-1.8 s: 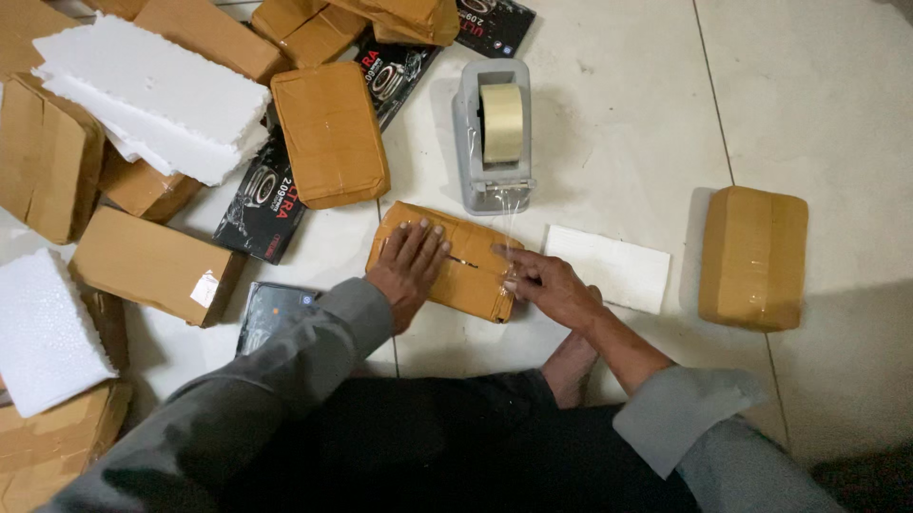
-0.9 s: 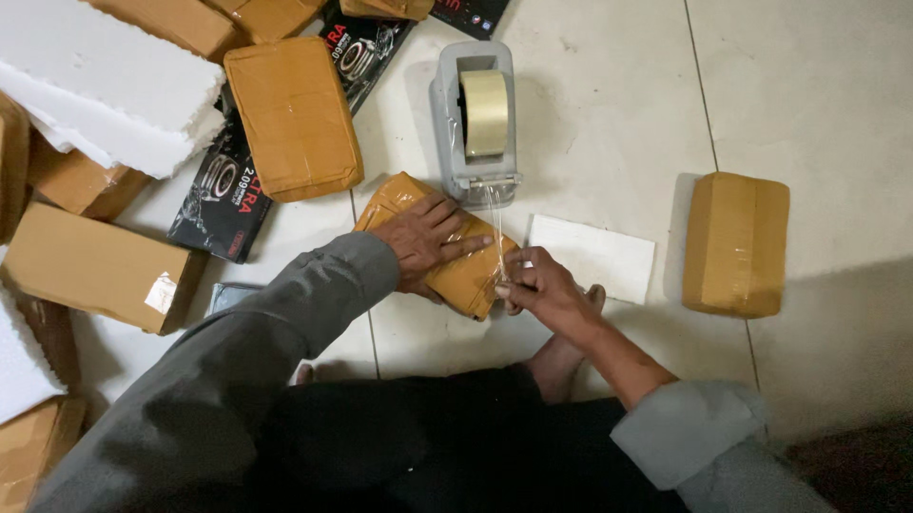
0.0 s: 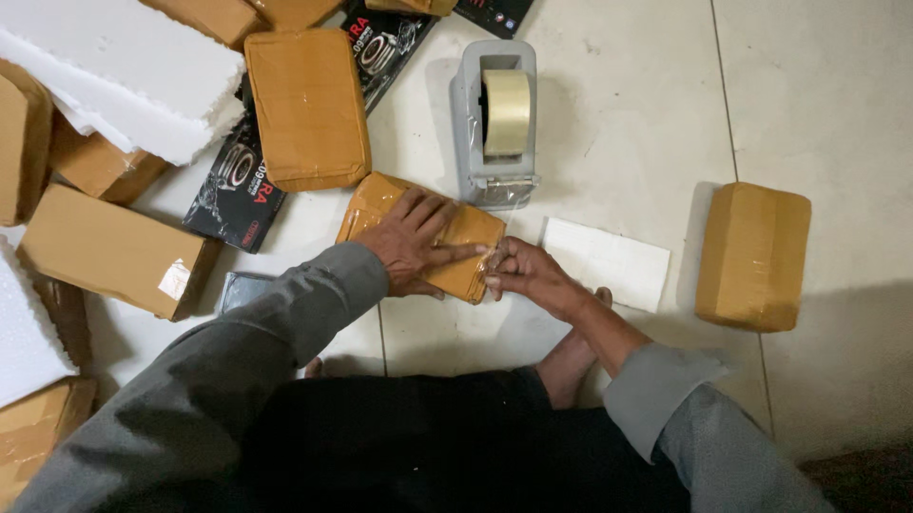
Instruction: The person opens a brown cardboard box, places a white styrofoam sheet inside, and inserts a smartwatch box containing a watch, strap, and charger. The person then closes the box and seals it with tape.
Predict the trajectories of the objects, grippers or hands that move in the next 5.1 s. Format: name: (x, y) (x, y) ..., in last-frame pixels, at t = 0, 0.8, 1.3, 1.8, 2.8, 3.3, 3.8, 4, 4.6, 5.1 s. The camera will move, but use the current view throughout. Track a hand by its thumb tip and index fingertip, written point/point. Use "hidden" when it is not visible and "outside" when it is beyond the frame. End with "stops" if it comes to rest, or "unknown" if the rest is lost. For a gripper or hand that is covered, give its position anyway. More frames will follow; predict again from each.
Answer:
brown cardboard box: (422, 237) (421, 239) (427, 238) (427, 228) (430, 222) (432, 220) (424, 216) (425, 218) (425, 202) (427, 222)
gray tape dispenser: (496, 124) (496, 124) (496, 124) (510, 124) (517, 129) stops
strip of clear tape: (498, 239) (509, 238) (513, 236) (503, 243) (501, 241) (504, 241) (507, 247) (508, 249) (506, 255) (471, 273)
left hand: (441, 303)/(486, 248) (432, 291)/(488, 267) (426, 292)/(473, 250) (408, 259)/(470, 259) (471, 239)/(474, 222) (532, 205)/(494, 212) (525, 199)/(504, 202) (519, 205)/(499, 226) (503, 214)/(503, 216) (460, 233)/(457, 219)
right hand: (491, 279)/(486, 262) (506, 290)/(507, 284) (504, 288)/(510, 293) (482, 292)/(481, 287) (504, 284)/(505, 285) (513, 286)/(506, 291) (517, 283)/(505, 292) (507, 282)/(503, 290) (517, 291)/(514, 302) (482, 310)/(504, 273)

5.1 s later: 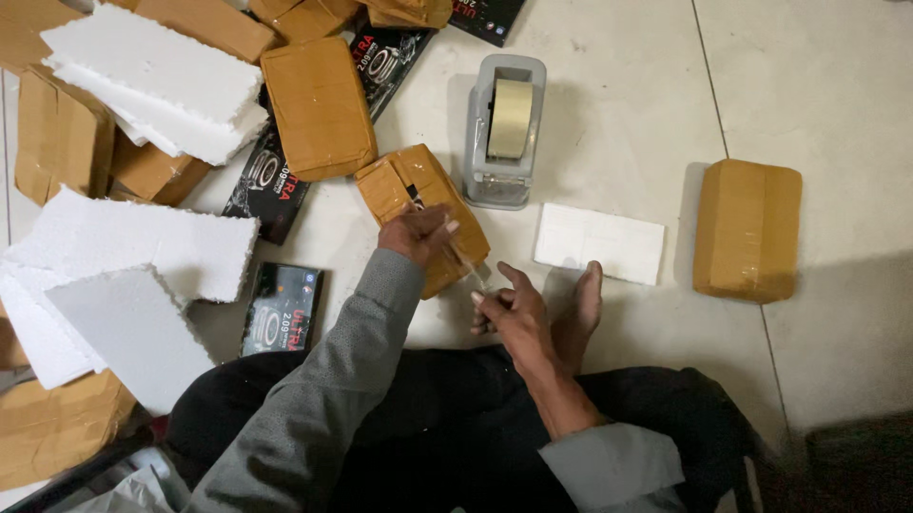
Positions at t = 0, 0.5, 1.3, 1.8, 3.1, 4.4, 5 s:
brown cardboard box: (422, 218) (409, 226) (411, 224) (409, 223) (405, 222) (420, 238) (422, 246)
strip of clear tape: (465, 262) (439, 263) (433, 269) (430, 259) (421, 258) (420, 275) (415, 278)
left hand: (452, 227)/(450, 215) (423, 234)/(424, 230) (418, 229)/(420, 223) (415, 222)/(415, 219) (404, 230)/(414, 234) (424, 243)/(426, 243) (414, 249)/(422, 253)
right hand: (474, 294)/(496, 262) (453, 293)/(469, 242) (442, 306)/(483, 264) (432, 290)/(482, 253) (439, 275)/(447, 227) (440, 285)/(459, 218) (425, 262)/(463, 217)

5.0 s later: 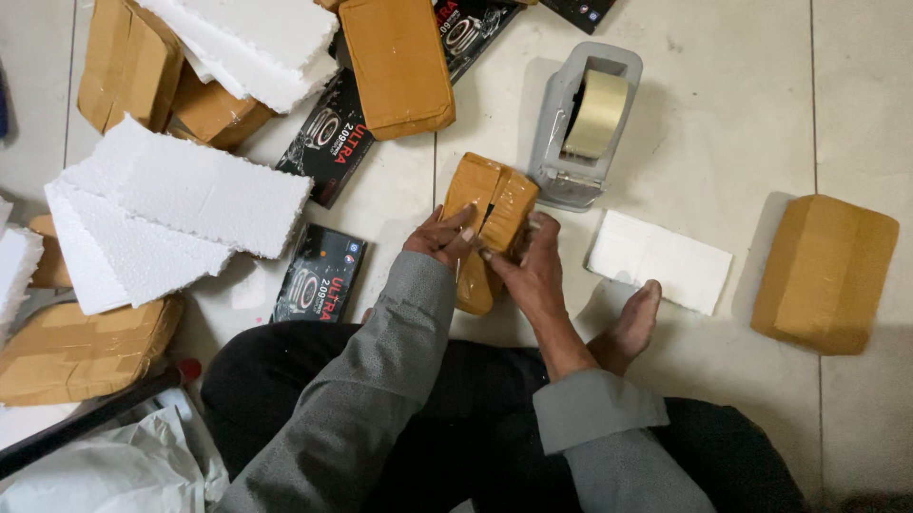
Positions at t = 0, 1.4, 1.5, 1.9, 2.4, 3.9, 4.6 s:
brown cardboard box: (482, 231) (483, 232) (483, 236) (478, 241) (470, 242) (496, 275) (523, 291)
left hand: (474, 233)/(480, 237) (480, 237)/(456, 181) (479, 242)/(459, 185) (477, 253)/(437, 201) (467, 308)/(427, 259) (511, 276)/(459, 186) (530, 302)/(486, 218)
right hand: (483, 247)/(530, 207) (485, 257)/(537, 196) (482, 247)/(536, 192) (484, 244)/(536, 193) (481, 254)/(527, 201) (523, 267)/(530, 222) (531, 287)/(552, 246)

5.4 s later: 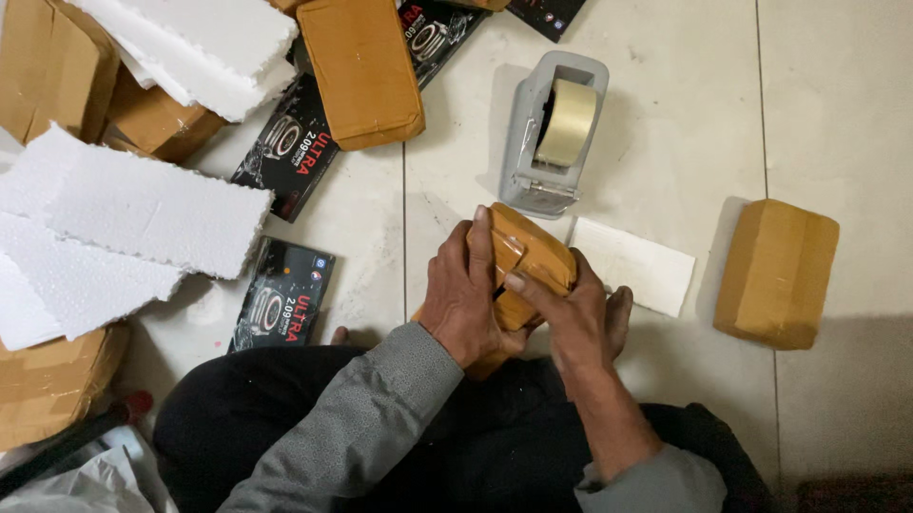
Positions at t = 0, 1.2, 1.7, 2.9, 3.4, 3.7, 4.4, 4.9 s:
brown cardboard box: (506, 285) (537, 244) (512, 254) (462, 288) (505, 290) (502, 304) (483, 263) (492, 280)
left hand: (528, 326)/(477, 206) (386, 208)/(435, 199) (443, 211)/(432, 204) (512, 333)/(490, 220) (521, 285)/(512, 247) (531, 297)/(504, 250) (488, 236)/(480, 212) (496, 256)/(491, 233)
right hand: (511, 272)/(535, 241) (610, 233)/(609, 221) (580, 244)/(579, 235) (498, 268)/(528, 235) (538, 250)/(562, 217) (592, 233)/(563, 237) (485, 283)/(524, 252) (508, 255)/(562, 200)

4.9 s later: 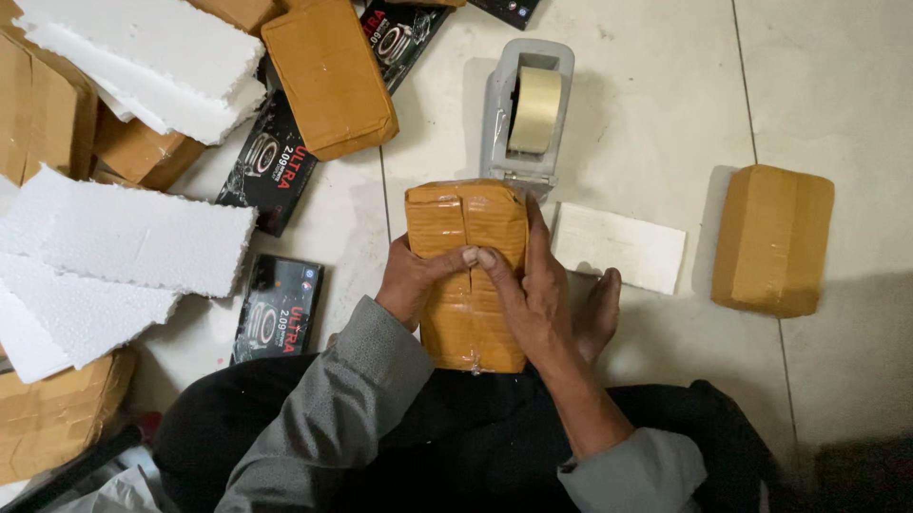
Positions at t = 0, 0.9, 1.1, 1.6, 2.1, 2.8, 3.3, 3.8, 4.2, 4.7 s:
brown cardboard box: (469, 276) (492, 300) (495, 295) (494, 301) (495, 307) (491, 303) (494, 303) (495, 308) (496, 308) (505, 289)
left hand: (472, 253)/(467, 232) (514, 276)/(461, 230) (489, 252)/(451, 193) (522, 291)/(470, 212) (516, 288)/(458, 207) (513, 276)/(475, 219) (519, 286)/(486, 216) (520, 286)/(486, 207) (521, 278)/(491, 223) (529, 268)/(496, 204)
right hand: (479, 250)/(529, 192) (524, 234)/(519, 213) (525, 234)/(520, 212) (533, 234)/(528, 215) (531, 235)/(540, 206) (538, 238)/(530, 228) (520, 237)/(514, 216) (508, 241)/(508, 227) (548, 206)/(558, 201) (516, 162)/(532, 184)

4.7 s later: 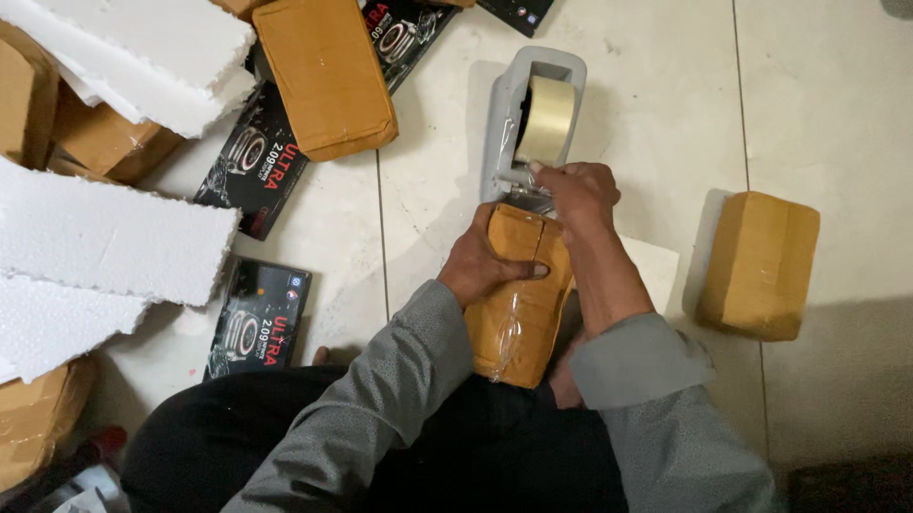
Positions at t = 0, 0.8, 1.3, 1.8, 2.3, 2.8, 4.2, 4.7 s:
brown cardboard box: (516, 295) (511, 293) (506, 299) (497, 293) (502, 292) (498, 299) (486, 345) (482, 366)
gray tape dispenser: (534, 130) (541, 141) (549, 147) stops
strip of clear tape: (531, 177) (517, 220) (524, 233) (516, 232) (516, 227) (519, 230) (500, 289) hidden
left hand: (544, 275)/(510, 207) (520, 265)/(500, 201) (514, 281)/(484, 214) (519, 281)/(483, 205) (512, 250)/(498, 211) (515, 158)/(508, 220) (519, 261)/(510, 265) (578, 406)/(563, 305)
right hand: (532, 166)/(547, 188) (515, 239)/(523, 238) (524, 257)/(537, 258) (512, 262)/(541, 299) (515, 264)/(528, 237) (513, 263)/(512, 245) (482, 342)/(534, 290) (486, 368)/(516, 326)

